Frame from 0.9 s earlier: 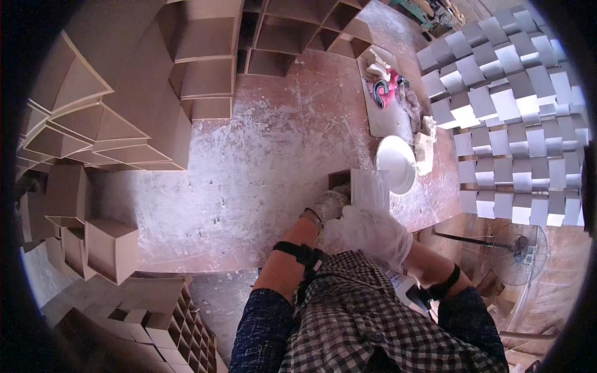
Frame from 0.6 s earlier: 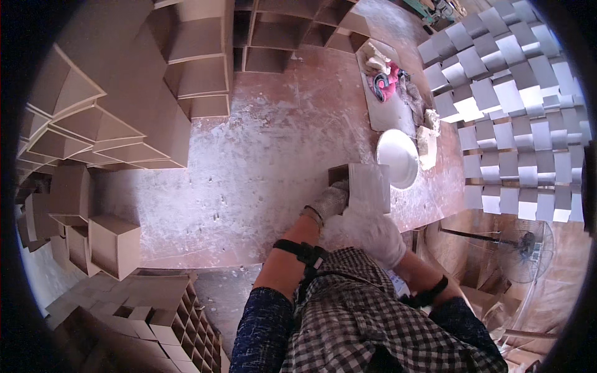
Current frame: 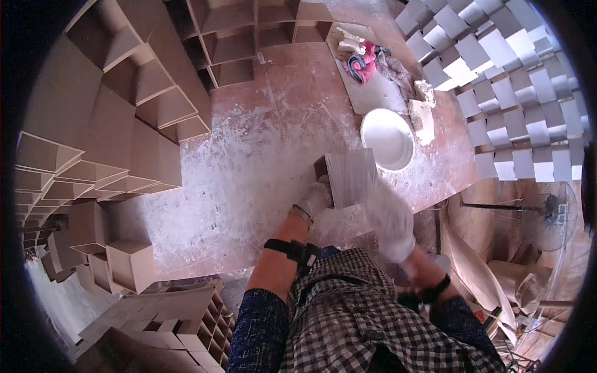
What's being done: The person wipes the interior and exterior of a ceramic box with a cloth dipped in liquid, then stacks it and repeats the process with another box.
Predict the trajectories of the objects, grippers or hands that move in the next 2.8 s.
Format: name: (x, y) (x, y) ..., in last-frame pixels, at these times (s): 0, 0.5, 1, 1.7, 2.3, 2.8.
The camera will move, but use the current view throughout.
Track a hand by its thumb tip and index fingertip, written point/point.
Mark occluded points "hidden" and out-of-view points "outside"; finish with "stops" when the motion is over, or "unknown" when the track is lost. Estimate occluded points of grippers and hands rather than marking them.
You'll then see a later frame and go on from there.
small open box with white coating: (348, 177) (341, 175) (349, 171) (334, 197) (344, 200) (338, 203)
white wiping cloth: (381, 200) (391, 199) (371, 236) (369, 177) (365, 223) (366, 178)
left hand: (334, 195)/(337, 187) (329, 195)/(334, 186) (332, 190)/(338, 177) (334, 205)/(332, 198) (352, 228)/(352, 204) (360, 229)/(365, 198)
right hand: (364, 219)/(359, 203) (377, 216)/(376, 196) (373, 251)/(374, 239) (363, 188)/(357, 174) (358, 231)/(354, 221) (359, 199)/(352, 184)

